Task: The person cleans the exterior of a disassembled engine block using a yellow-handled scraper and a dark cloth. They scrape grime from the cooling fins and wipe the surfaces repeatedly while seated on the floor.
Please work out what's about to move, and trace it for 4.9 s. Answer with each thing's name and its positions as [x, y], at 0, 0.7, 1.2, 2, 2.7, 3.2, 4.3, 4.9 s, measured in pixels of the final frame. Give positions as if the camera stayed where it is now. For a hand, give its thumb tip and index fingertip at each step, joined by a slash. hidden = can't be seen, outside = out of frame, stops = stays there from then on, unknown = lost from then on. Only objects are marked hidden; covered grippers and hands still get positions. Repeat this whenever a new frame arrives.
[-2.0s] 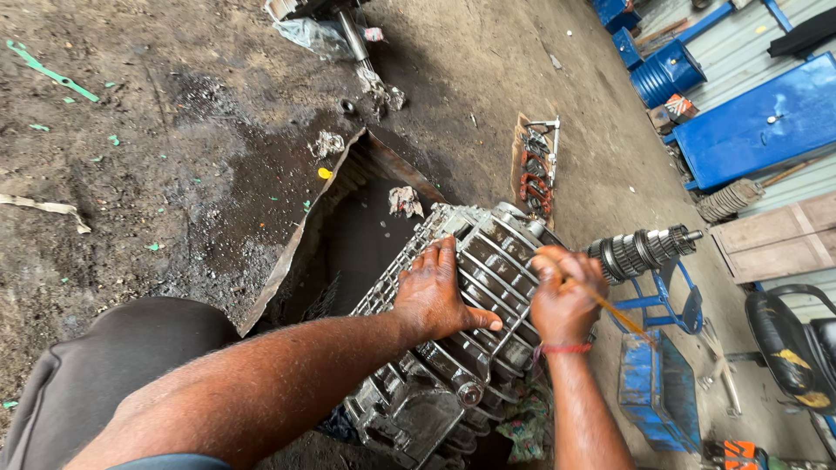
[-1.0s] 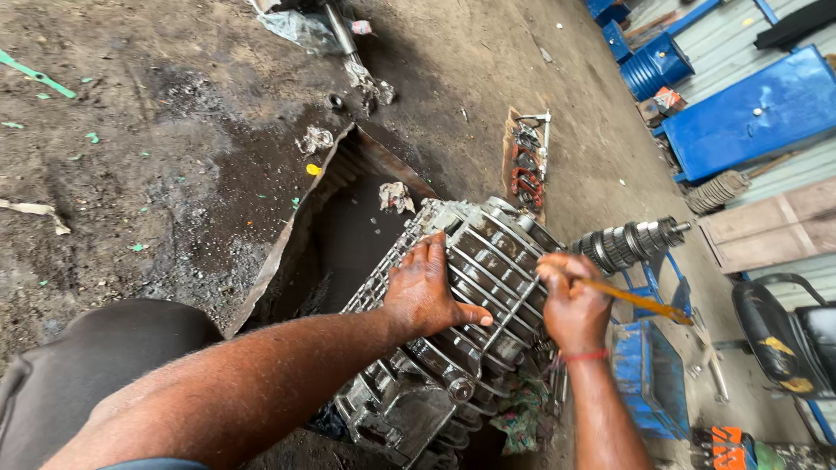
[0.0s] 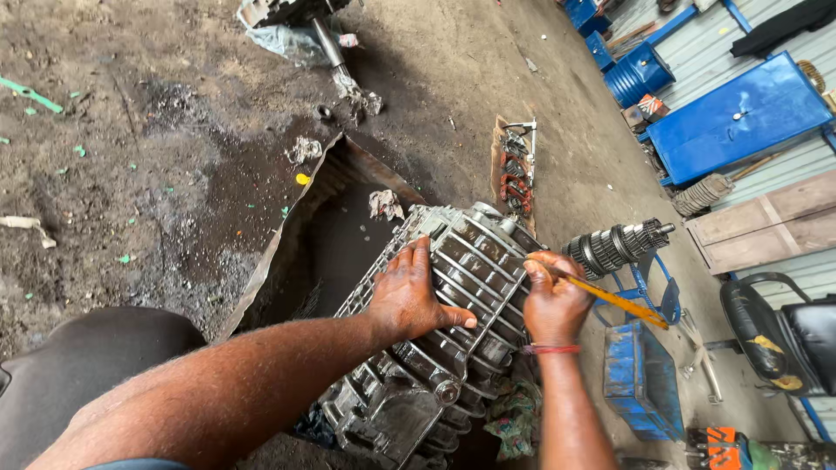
yellow hacksaw-blade scraper: [596, 291] [531, 304] [529, 294] [504, 279] [503, 278] [505, 277] [514, 292] [497, 297]
right hand: [529, 270]/[535, 268] [481, 265]/[481, 254] [469, 265]/[466, 258] [484, 255]/[479, 255] [466, 253]/[464, 253] [469, 253]/[468, 253] [479, 255]/[476, 248] [462, 258]/[458, 253]

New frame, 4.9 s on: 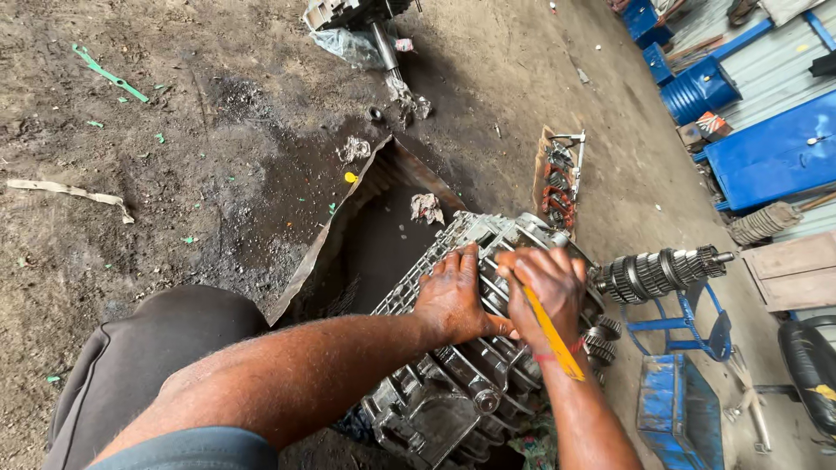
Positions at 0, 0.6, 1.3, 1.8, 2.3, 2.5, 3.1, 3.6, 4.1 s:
yellow hacksaw-blade scraper: [538, 311] [562, 273] [594, 253] [580, 278] [609, 296] [622, 317] [579, 319] [609, 328] [625, 326]
right hand: [504, 268]/[501, 263] [522, 264]/[518, 260] [535, 259]/[538, 266] [541, 269]/[537, 268] [555, 280]/[552, 274] [554, 291]/[551, 286] [550, 298]/[541, 290] [561, 286]/[554, 278] [559, 302]/[549, 291]

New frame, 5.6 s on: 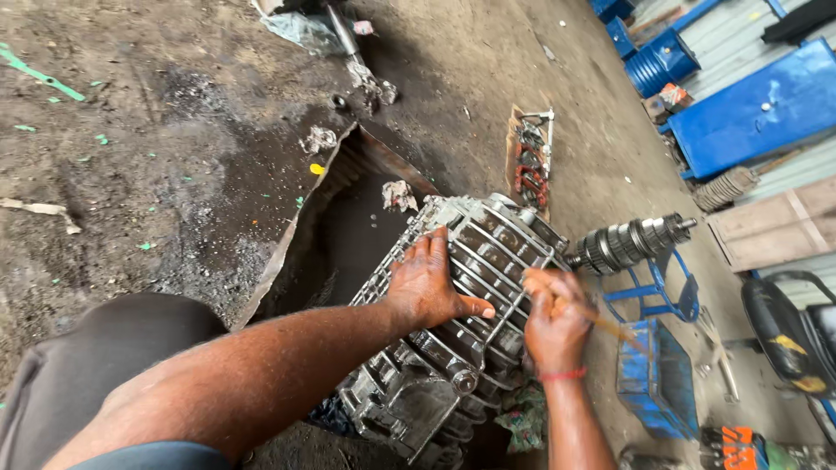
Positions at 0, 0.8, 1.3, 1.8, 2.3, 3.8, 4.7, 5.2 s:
yellow hacksaw-blade scraper: [593, 317] [614, 300] [620, 312] [586, 285] [572, 313] [578, 396] [549, 413] [550, 402]
left hand: [491, 318]/[438, 226] [493, 311]/[437, 221] [489, 297]/[432, 216] [487, 298]/[435, 212] [487, 293]/[435, 208] stops
right hand: [549, 283]/[535, 275] [538, 282]/[535, 274] [553, 306]/[549, 300] [512, 314]/[518, 298] [499, 322]/[501, 314] [514, 374]/[509, 364] [507, 363]/[510, 350] [496, 356]/[495, 346]

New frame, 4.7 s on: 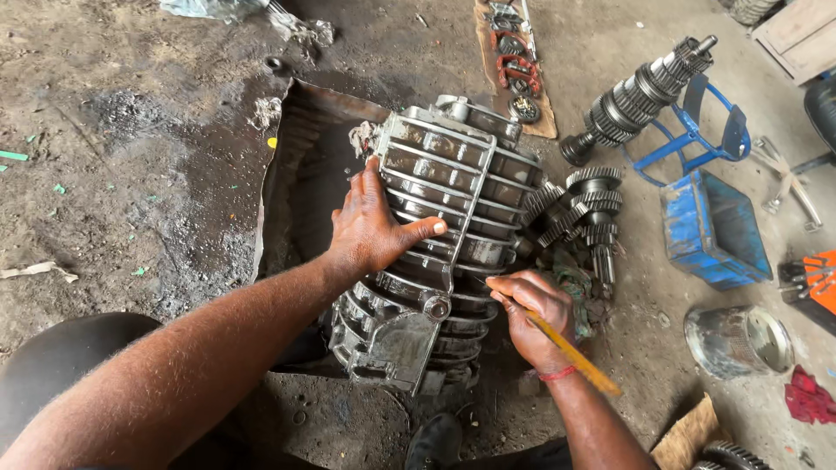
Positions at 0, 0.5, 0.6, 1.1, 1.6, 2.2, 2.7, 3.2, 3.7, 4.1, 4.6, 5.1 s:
yellow hacksaw-blade scraper: [549, 333] [543, 323] [548, 309] [517, 258] [522, 224] [537, 244] [560, 248] [557, 258] [529, 237] [594, 298] [537, 372] [537, 364]
right hand: [495, 295]/[491, 282] [477, 293]/[472, 284] [497, 278]/[488, 270] [469, 277]/[465, 272] [467, 270]/[472, 264] [488, 268]/[494, 264] [514, 276]/[517, 270] [486, 289]/[483, 283] [500, 283]/[499, 276] [501, 309]/[502, 301] [472, 312]/[477, 310] [466, 322]/[469, 313]

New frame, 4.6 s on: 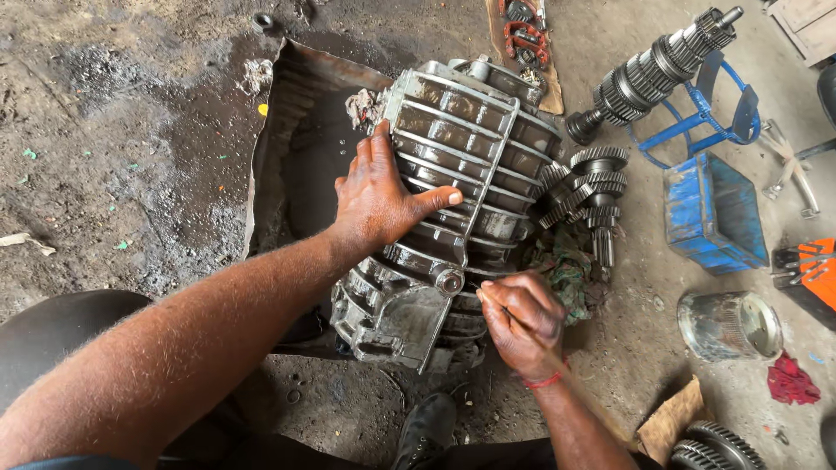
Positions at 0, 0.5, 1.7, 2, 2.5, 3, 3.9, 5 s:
yellow hacksaw-blade scraper: [549, 352] [550, 345] [532, 344] [537, 348] [548, 343] [572, 333] [570, 340] [597, 268]
left hand: [459, 202]/[379, 121] [460, 203]/[381, 121] [457, 200]/[377, 123] [456, 198]/[376, 122] [455, 197]/[376, 120] [452, 199]/[375, 123] [452, 195]/[376, 118] [445, 215]/[457, 194]
right hand: [483, 289]/[489, 287] [477, 299]/[481, 289] [481, 286]/[478, 285] [485, 288]/[481, 291] [489, 300]/[484, 294] [506, 290]/[502, 294] [491, 295]/[495, 286] [549, 254]/[541, 239]

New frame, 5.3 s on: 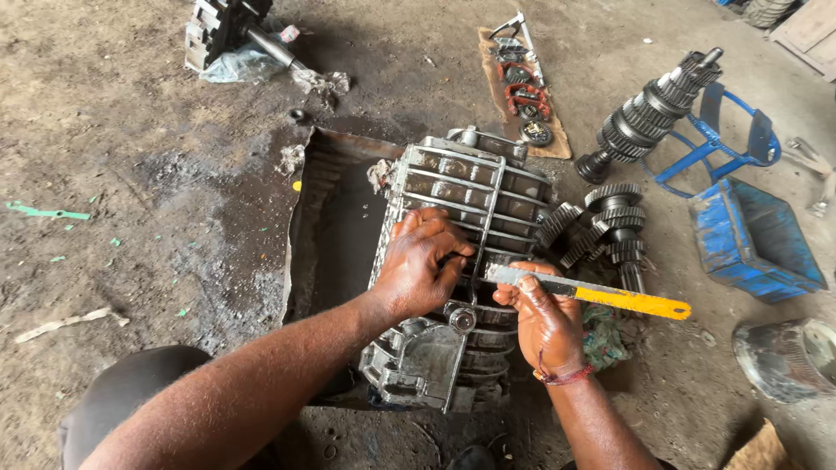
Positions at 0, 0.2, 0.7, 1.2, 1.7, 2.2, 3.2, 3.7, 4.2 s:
yellow hacksaw-blade scraper: [587, 291] [587, 292] [581, 289] [590, 273] [582, 269] [578, 259] [580, 263] [586, 288] [575, 294]
left hand: [457, 264]/[465, 254] [449, 252]/[462, 247] [386, 239]/[387, 223] [476, 270]/[488, 240] [492, 280]/[501, 260] [485, 290]/[489, 262] [459, 278]/[474, 274] [453, 279]/[479, 273] [454, 276]/[476, 266]
right hand: [529, 281]/[520, 268] [513, 276]/[509, 265] [504, 268]/[500, 258] [520, 271]/[521, 260] [523, 271]/[518, 265] [536, 266]/[525, 264] [532, 262]/[522, 262] [555, 280]/[530, 265] [530, 278]/[519, 269]

